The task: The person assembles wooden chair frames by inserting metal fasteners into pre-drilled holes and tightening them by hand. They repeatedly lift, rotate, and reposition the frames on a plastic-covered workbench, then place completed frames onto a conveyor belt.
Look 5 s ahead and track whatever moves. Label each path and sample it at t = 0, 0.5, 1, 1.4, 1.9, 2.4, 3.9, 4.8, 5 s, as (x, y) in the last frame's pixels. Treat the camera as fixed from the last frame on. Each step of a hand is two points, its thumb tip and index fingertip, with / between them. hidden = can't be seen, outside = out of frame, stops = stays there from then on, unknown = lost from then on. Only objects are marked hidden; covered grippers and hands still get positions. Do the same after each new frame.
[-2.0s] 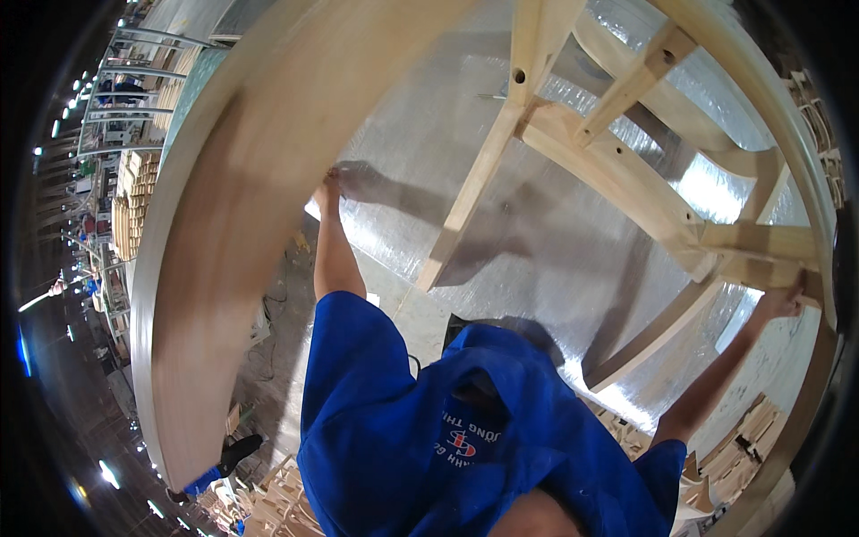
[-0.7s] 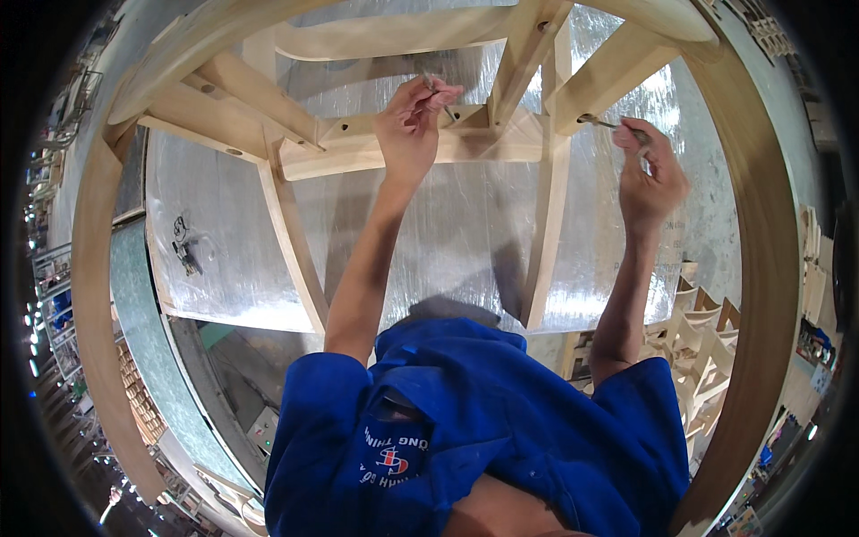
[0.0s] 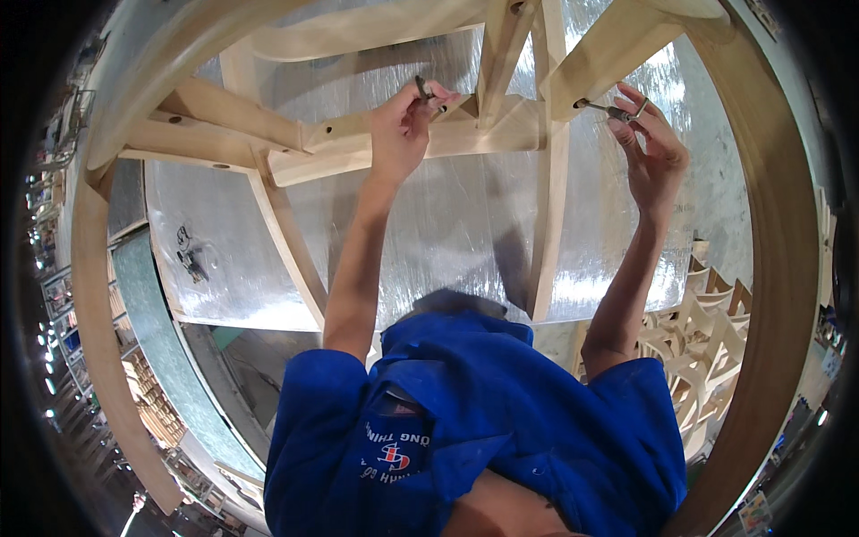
metal hex key with bolt: (427, 93) (447, 64) (409, 98) (398, 81) (420, 81) (444, 80) (436, 75) (447, 92) (454, 69)
left hand: (438, 98)/(444, 91) (453, 82)/(437, 66) (418, 85)/(417, 80) (404, 87)/(399, 75) (434, 85)/(425, 79) (442, 77)/(441, 68) (441, 75)/(437, 69) (456, 78)/(445, 70) (462, 65)/(444, 66)
right hand: (610, 125)/(618, 110) (598, 119)/(616, 96) (598, 135)/(598, 112) (598, 137)/(599, 122) (586, 126)/(591, 104) (595, 122)/(608, 120) (597, 115)/(602, 102) (615, 112)/(614, 103) (625, 110)/(628, 100)

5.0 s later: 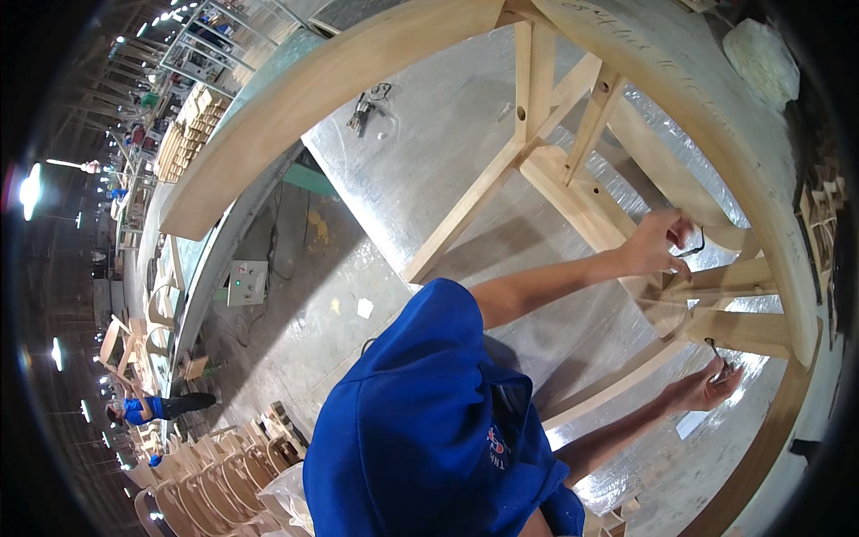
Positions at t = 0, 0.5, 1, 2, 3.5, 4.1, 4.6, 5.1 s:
metal hex key with bolt: (687, 251) (682, 246) (680, 247) (680, 247) (615, 158) (604, 167) stops
metal hex key with bolt: (721, 362) (718, 347) (723, 346) (694, 355) (493, 96) (494, 101) stops
left hand: (692, 254)/(684, 242) (688, 279)/(677, 241) (699, 358)/(719, 340) (674, 364)/(698, 349) (499, 94)/(480, 84) (494, 97)/(470, 84) (500, 93)/(480, 81) (505, 97)/(493, 88)
right hand: (723, 359)/(728, 356) (723, 348)/(728, 350) (719, 352)/(738, 358) (706, 348)/(716, 348) (621, 145)/(621, 143) (600, 154)/(613, 151) (599, 160)/(611, 158) (593, 166)/(609, 164)

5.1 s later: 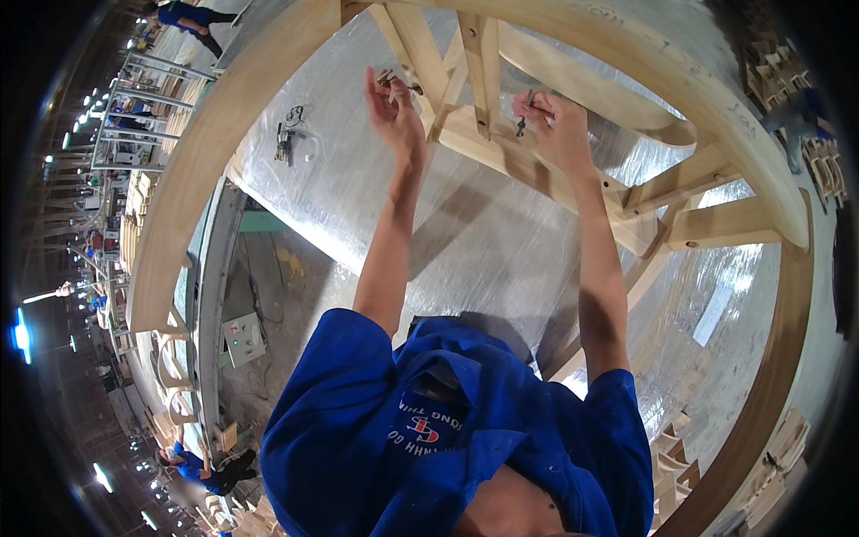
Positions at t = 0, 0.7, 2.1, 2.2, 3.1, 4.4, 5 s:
metal hex key with bolt: (526, 110) (523, 119) (521, 113) (522, 114) (528, 111) (527, 115) (482, 189)
left hand: (399, 78)/(386, 74) (400, 82)/(405, 75) (407, 79)/(395, 80) (402, 82)/(389, 81) (409, 78)/(392, 73) (398, 91)/(401, 82) (415, 83)/(403, 81)
right hand: (508, 112)/(525, 104) (514, 103)/(536, 110) (516, 104)/(529, 110) (511, 105)/(528, 113) (516, 107)/(530, 105) (515, 102)/(524, 105) (481, 157)/(490, 167)

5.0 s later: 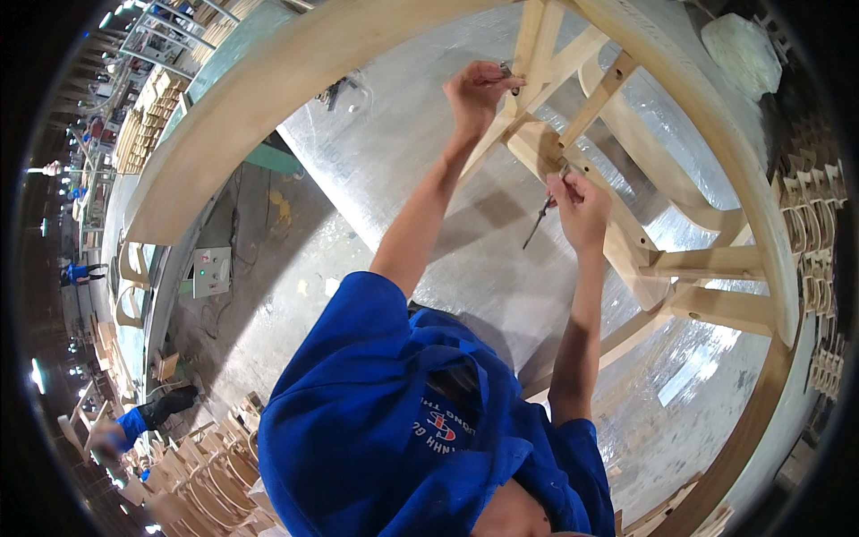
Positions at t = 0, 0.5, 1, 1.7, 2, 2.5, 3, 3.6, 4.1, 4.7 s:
wooden chair back frame: (604, 222) (604, 222) (589, 208) stops
wooden chair front frame with handwriting: (718, 121) (718, 121) (718, 121) (749, 156) (720, 157) (559, 237) (391, 10) (406, 35) (392, 4) (392, 4)
metal hex key with bolt: (545, 208) (474, 174) hidden hidden hidden hidden hidden (455, 112) stops
metal hex key with bolt: (506, 75) (524, 100) (525, 101) (533, 100) (518, 102) (495, 107) (471, 112) stops
left hand: (517, 84)/(506, 77) (524, 100)/(511, 82) (527, 96)/(525, 89) (494, 75)/(491, 74) (375, 69)/(401, 62) (350, 221)/(351, 198) (288, 28)/(289, 31) (319, 28)/(305, 21) (483, 177)/(483, 132) (489, 179)/(484, 133)
right hand: (554, 178)/(555, 190) (474, 151)/(479, 160) (618, 351)/(620, 341) (707, 528)/(714, 515) (680, 516)/(687, 498) (676, 442)/(677, 421) (462, 36)/(467, 44) (513, 87)/(520, 89) (601, 184)/(605, 184) (586, 172)/(592, 175)

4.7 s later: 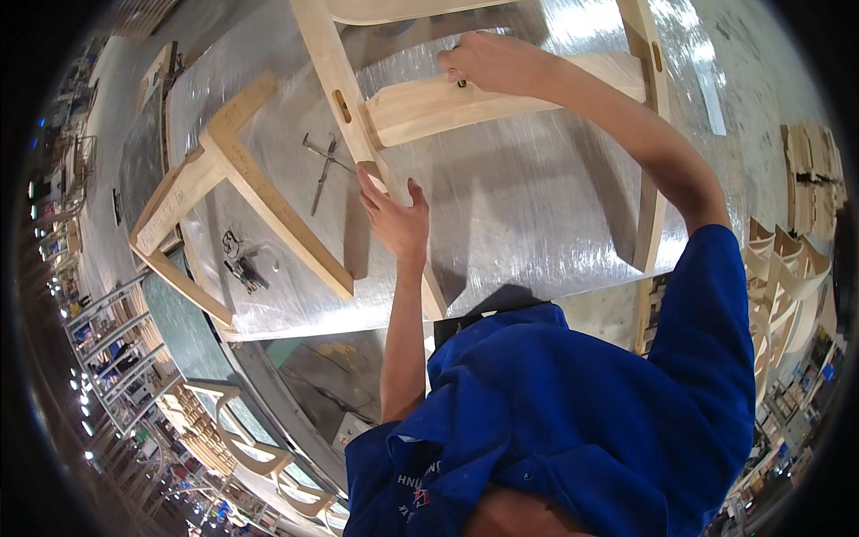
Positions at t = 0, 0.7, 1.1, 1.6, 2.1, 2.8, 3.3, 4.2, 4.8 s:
wooden chair back frame: (503, 99) (500, 97) (498, 95) (497, 93) (493, 94) (491, 96) (475, 87) (501, 92) (481, 91)
small metal hex key: (462, 78) (462, 76) (461, 76) (462, 74) (460, 75) (460, 75) (476, 49) (487, 51) (468, 60)
left hand: (410, 182)/(355, 166) (408, 181)/(357, 164) (408, 181)/(357, 165) (409, 183)/(358, 166) (408, 184)/(357, 166) (409, 181)/(358, 166) (415, 194)/(369, 189) (423, 185)/(395, 177) (427, 188)/(400, 175)
right hand: (458, 74)/(465, 68) (464, 71)/(473, 59) (463, 74)/(467, 65) (447, 79)/(473, 62) (449, 71)/(473, 53) (458, 73)/(464, 65) (470, 50)/(477, 41) (481, 35)/(487, 32) (483, 60)/(475, 56)

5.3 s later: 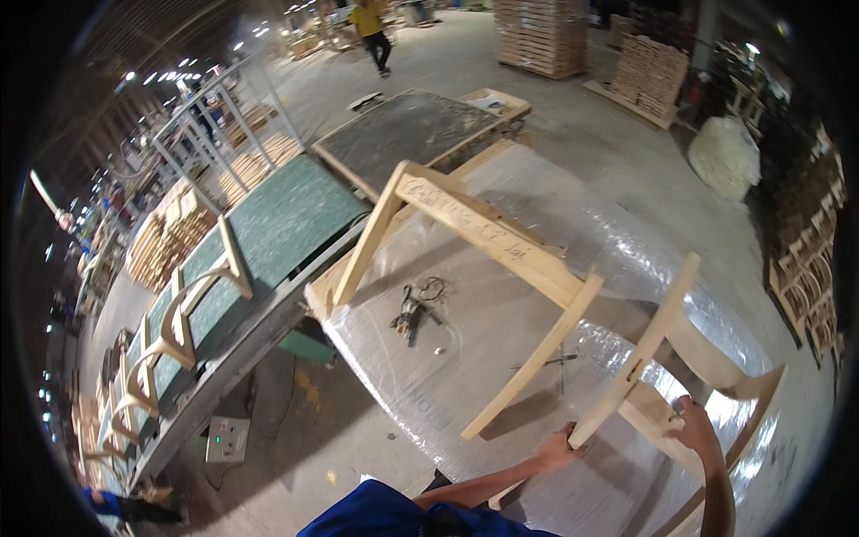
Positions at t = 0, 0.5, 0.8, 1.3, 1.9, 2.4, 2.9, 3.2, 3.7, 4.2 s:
wooden chair back frame: (664, 423) (680, 441) (680, 441) (664, 432) outside hidden hidden hidden hidden hidden
small metal hex key: (676, 415) (614, 421) (533, 410) hidden hidden hidden hidden hidden hidden hidden
left hand: (587, 446)/(578, 425) (581, 421)/(578, 399) (543, 409)/(537, 421) (568, 355)/(552, 344) (611, 404)/(606, 424) unknown
right hand: (675, 418)/(679, 417) (615, 427)/(620, 417) (685, 454)/(693, 449) (704, 501)/(691, 501) outside unknown

